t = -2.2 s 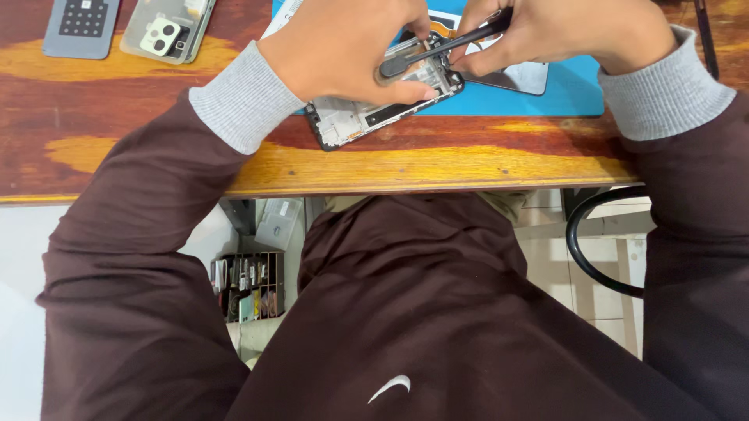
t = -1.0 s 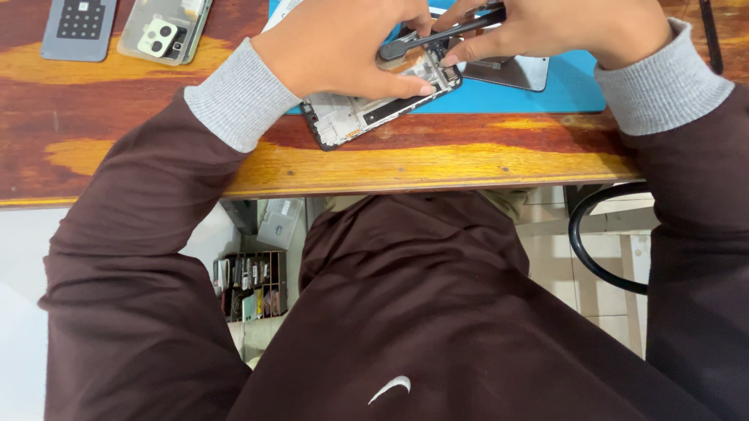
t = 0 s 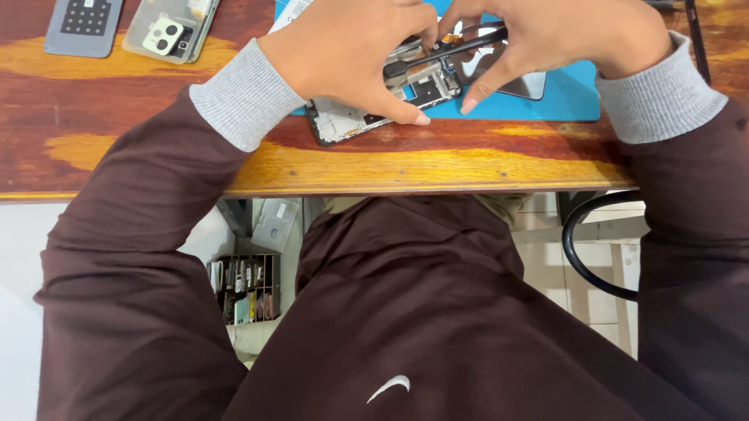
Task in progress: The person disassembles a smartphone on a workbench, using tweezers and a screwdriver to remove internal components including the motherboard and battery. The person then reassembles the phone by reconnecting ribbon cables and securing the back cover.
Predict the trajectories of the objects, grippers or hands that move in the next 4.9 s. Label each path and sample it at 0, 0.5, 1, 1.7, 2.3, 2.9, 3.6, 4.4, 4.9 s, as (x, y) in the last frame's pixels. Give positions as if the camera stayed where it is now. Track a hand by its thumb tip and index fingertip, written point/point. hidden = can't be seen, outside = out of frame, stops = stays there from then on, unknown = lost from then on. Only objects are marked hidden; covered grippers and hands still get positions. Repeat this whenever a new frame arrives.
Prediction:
black cleaning brush: (452, 50) (454, 44) (457, 40) (457, 66) (458, 63) (456, 65) (455, 61) (459, 64) (461, 73)
right hand: (464, 108)/(451, 39) (464, 103)/(454, 37) (469, 94)/(469, 36) (465, 104)/(464, 57) (463, 98)/(455, 53) (458, 102)/(461, 53) (459, 100)/(469, 53) (473, 110)/(466, 67) (471, 110)/(464, 68)

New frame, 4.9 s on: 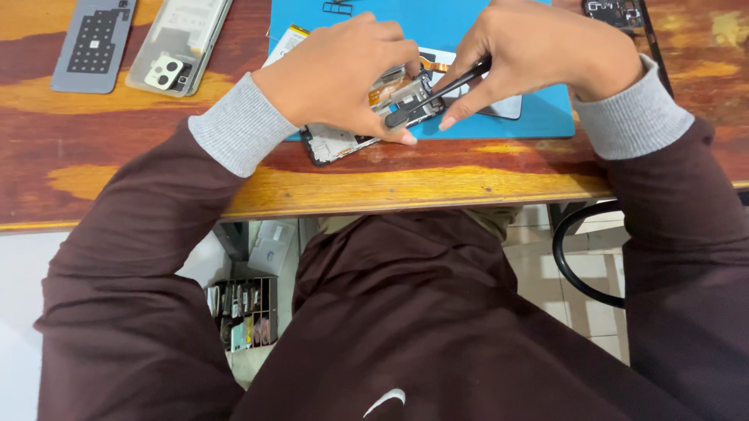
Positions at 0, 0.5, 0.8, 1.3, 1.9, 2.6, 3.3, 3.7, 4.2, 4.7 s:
left hand: (406, 143)/(404, 74) (402, 143)/(405, 74) (403, 143)/(407, 74) (406, 144)/(411, 63) (404, 143)/(406, 55) (405, 144)/(412, 69) (403, 142)/(397, 64) (405, 143)/(402, 69) (407, 146)/(398, 77) (409, 146)/(401, 66)
right hand: (453, 127)/(446, 88) (448, 130)/(447, 83) (444, 129)/(445, 81) (447, 131)/(444, 88) (443, 128)/(440, 85) (438, 129)/(430, 80) (445, 136)/(429, 76) (455, 127)/(449, 82) (454, 135)/(441, 87) (455, 138)/(447, 87)

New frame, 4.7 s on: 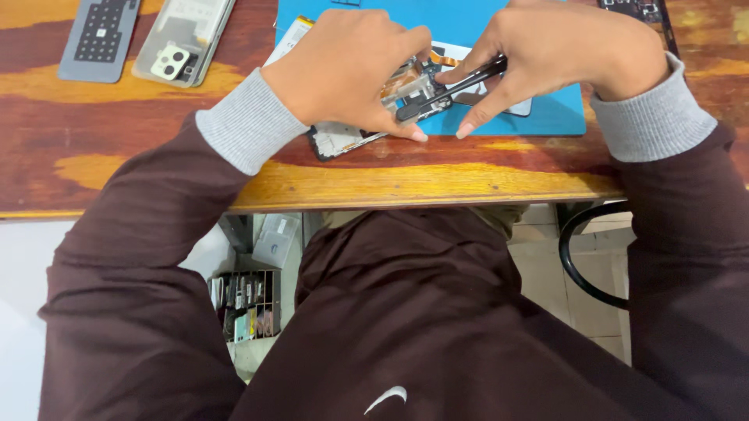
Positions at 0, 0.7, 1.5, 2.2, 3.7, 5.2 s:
opened phone chassis: (382, 111) (392, 111) (385, 114) (375, 115) (378, 122) (393, 135)
black cleaning brush: (455, 89) (457, 89) (480, 33) (506, 88) hidden (472, 78)
left hand: (417, 140)/(411, 59) (420, 137)/(419, 68) (420, 147)/(411, 76) (396, 146)/(417, 91) (401, 164)/(423, 95) (423, 182)/(423, 118)
right hand: (464, 134)/(456, 81) (470, 135)/(453, 75) (476, 60)/(488, 47) (527, 85)/(538, 73) unknown

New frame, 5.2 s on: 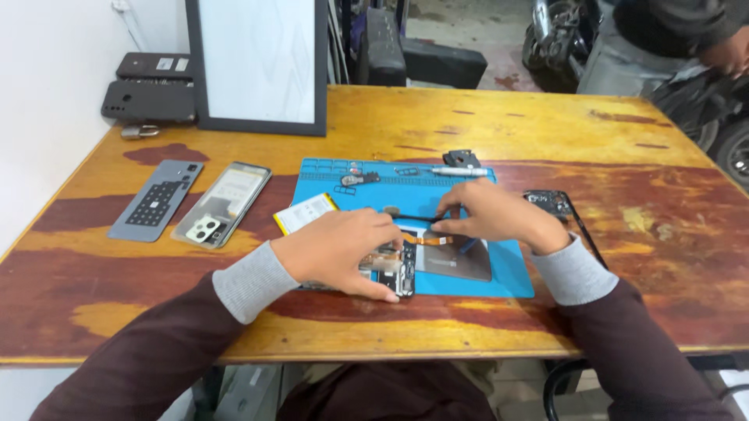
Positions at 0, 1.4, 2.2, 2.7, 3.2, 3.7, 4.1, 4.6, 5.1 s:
black cleaning brush: (431, 220) (421, 231) (431, 222) (439, 205) (466, 242) (460, 239) (452, 241) (443, 236) (446, 248)
left hand: (393, 302)/(392, 250) (393, 302)/(392, 250) (389, 305)/(395, 241) (386, 304)/(386, 239) (387, 297)/(401, 248) (386, 296)/(399, 245) (388, 293)/(398, 240) (390, 295)/(396, 228) (388, 295)/(387, 230)
right hand: (440, 230)/(441, 216) (438, 232)/(438, 216) (441, 227)/(442, 211) (447, 204)/(442, 200) (471, 227)/(490, 235) (467, 227)/(490, 235) (461, 224)/(479, 233) (453, 224)/(471, 234) (455, 231)/(472, 241)

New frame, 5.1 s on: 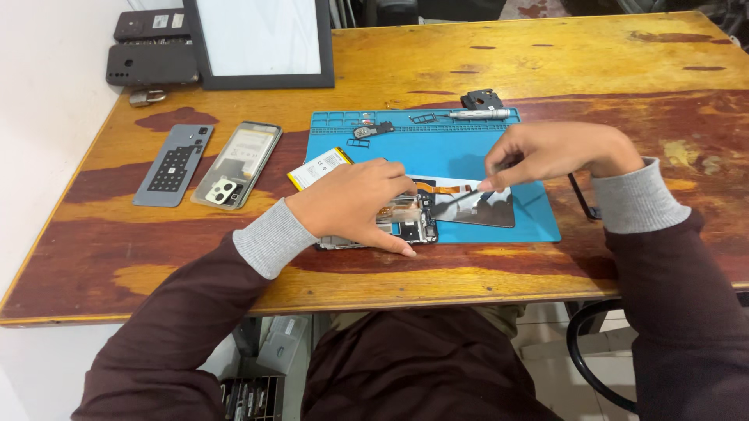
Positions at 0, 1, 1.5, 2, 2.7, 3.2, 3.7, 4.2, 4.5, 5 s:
opened phone chassis: (383, 222) (387, 221) (387, 220) (381, 223) (386, 168) (374, 127) (354, 148) (378, 163) stops
black cleaning brush: (470, 194) (478, 137) (455, 148) (447, 149) (447, 149) (447, 149) (447, 149) (447, 149) (447, 149) (453, 136)
left hand: (410, 257)/(408, 191) (413, 252)/(422, 204) (408, 266)/(409, 186) (381, 265)/(373, 199) (383, 197)/(391, 130) (328, 90)/(325, 66) (299, 90)/(381, 96) (335, 99)/(404, 96) (329, 98)/(396, 93) (327, 97)/(398, 93)
right hand: (481, 189)/(500, 199) (487, 141)/(497, 139) (459, 163)/(466, 142) (446, 196)/(457, 186) (430, 158)/(429, 153) (415, 149)/(408, 153) (454, 141)/(460, 138) (449, 137)/(445, 133) (461, 140)/(454, 128) (454, 136)/(450, 129)

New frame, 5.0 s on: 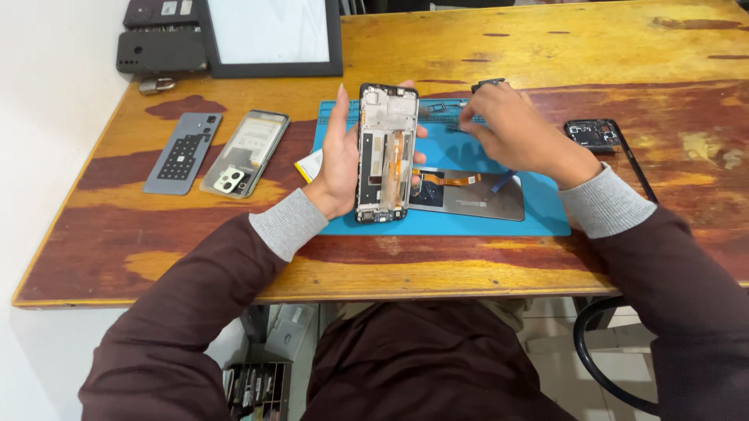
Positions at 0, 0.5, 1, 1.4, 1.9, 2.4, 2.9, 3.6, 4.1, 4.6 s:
opened phone chassis: (386, 153) (399, 185) (398, 184) (398, 178) (388, 172) (386, 173) (386, 171) (389, 173) stops
black cleaning brush: (468, 127) (439, 128) (436, 132) (434, 144) (421, 189) (405, 205) (408, 183) (401, 206) (428, 146) (427, 149)
left hand: (339, 88)/(412, 83) (357, 102)/(440, 126) (357, 104)/(442, 136) (361, 99)/(435, 117) (365, 102)/(419, 112) (358, 94)/(423, 112) (346, 94)/(424, 109) (349, 96)/(431, 110) stops
right hand: (469, 127)/(466, 120) (448, 134)/(462, 144) (440, 144)/(461, 147) (434, 154)/(455, 153) (418, 195)/(438, 184) (413, 211)/(429, 197) (418, 190)/(434, 176) (413, 210)/(431, 192) (434, 153)/(455, 144) (432, 157)/(451, 147)

